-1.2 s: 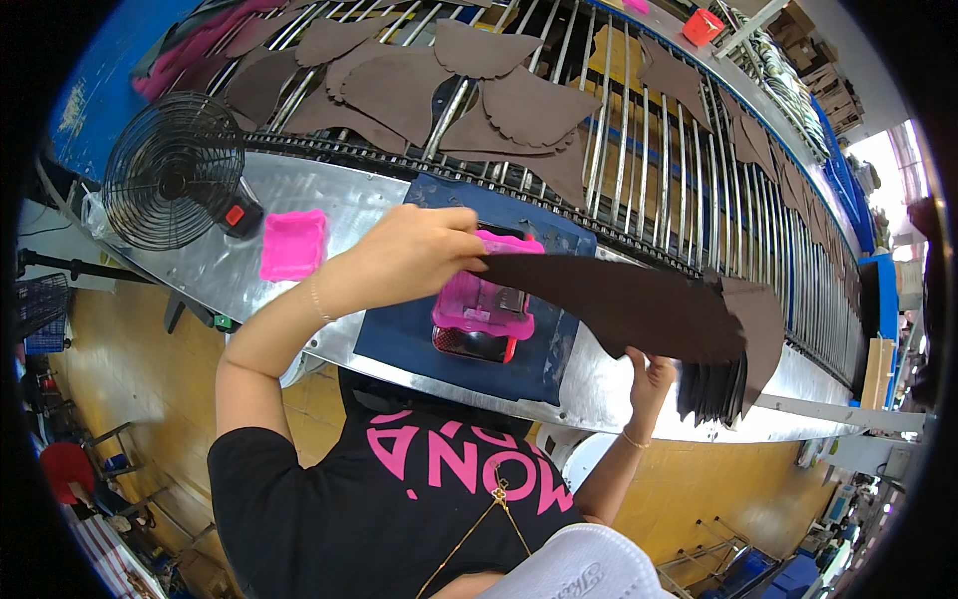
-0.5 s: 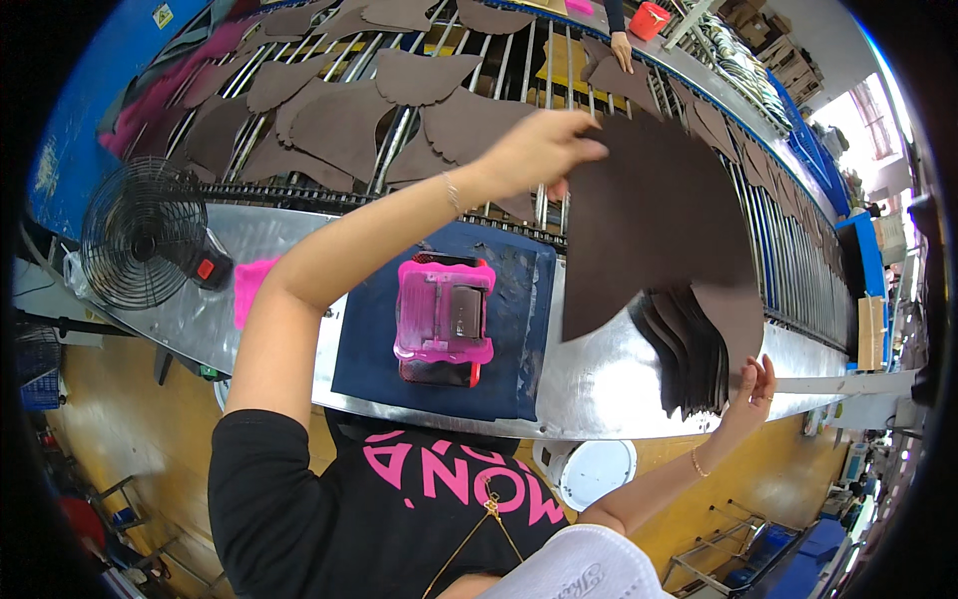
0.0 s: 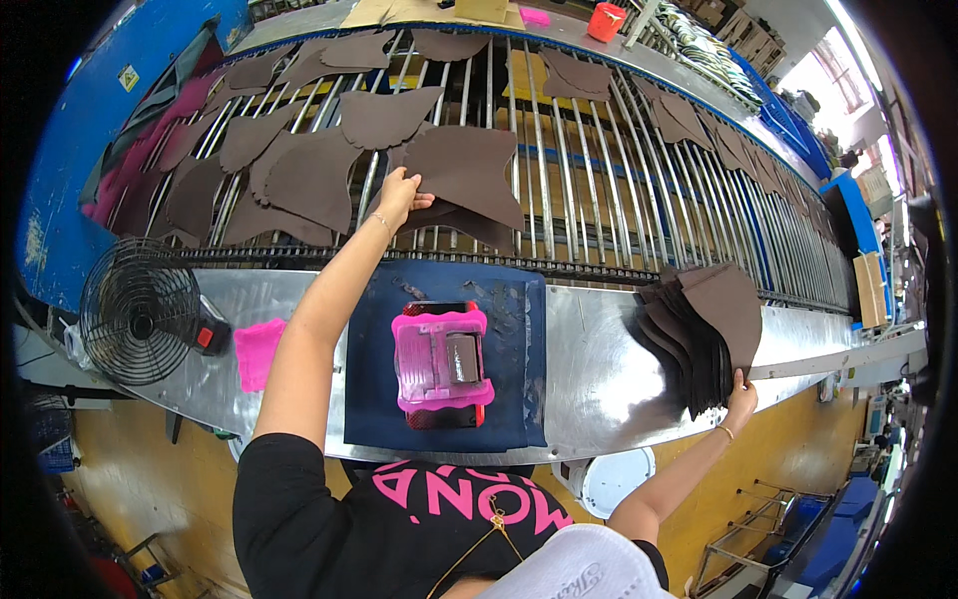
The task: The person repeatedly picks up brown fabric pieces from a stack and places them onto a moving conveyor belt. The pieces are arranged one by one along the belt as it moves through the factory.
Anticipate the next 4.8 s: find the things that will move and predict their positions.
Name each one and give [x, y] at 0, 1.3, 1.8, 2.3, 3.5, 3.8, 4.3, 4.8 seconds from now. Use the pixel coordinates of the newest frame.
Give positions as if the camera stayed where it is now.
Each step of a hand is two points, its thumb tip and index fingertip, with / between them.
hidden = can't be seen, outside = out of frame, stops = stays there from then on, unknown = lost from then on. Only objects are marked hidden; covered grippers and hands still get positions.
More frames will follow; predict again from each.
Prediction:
brown scalloped fabric piece: [464, 169] hidden [437, 189] stops
brown scalloped fabric piece: [728, 307] [432, 211] [540, 328] [676, 308] [576, 237] stops
brown scalloped fabric piece: hidden [712, 324] [712, 324] hidden [729, 308] stops
left hand: [418, 175]/[407, 168] [246, 266]/[247, 261] [381, 328]/[379, 325] [511, 331]/[513, 307] [193, 523]/[196, 455] [197, 506]/[208, 445] stops
right hand: [737, 369]/[745, 384] [475, 339]/[474, 328] [574, 360]/[573, 353] [711, 368]/[711, 354] [739, 361]/[748, 370] [741, 356]/[749, 372] [741, 352]/[752, 368] [743, 351]/[756, 365]

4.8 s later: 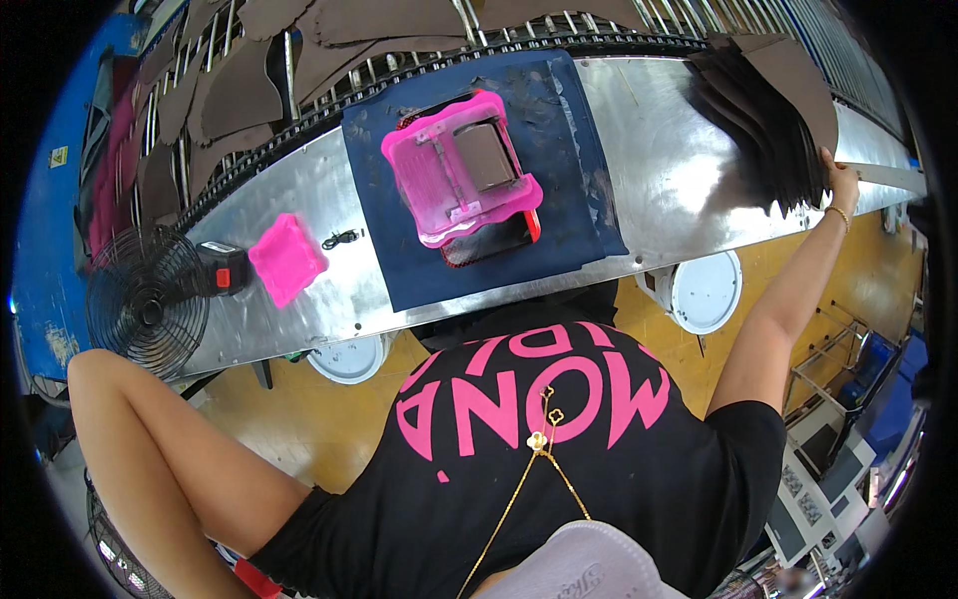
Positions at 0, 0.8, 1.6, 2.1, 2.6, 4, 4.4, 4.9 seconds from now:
brown scalloped fabric piece: [793, 85] [796, 84] [799, 85] [839, 31] [339, 39] outside outside outside
left hand: [194, 481]/[180, 416] [192, 480]/[171, 422] [192, 489]/[163, 439] [176, 524]/[142, 500] [224, 217]/[215, 199] outside [228, 180]/[209, 160] [260, 160]/[238, 140]
right hand: [819, 145]/[834, 165] [821, 148]/[839, 170] [830, 150]/[850, 162] [866, 127]/[878, 127] [514, 109]/[517, 83] [808, 96]/[816, 71] outside [745, 32]/[750, 33]

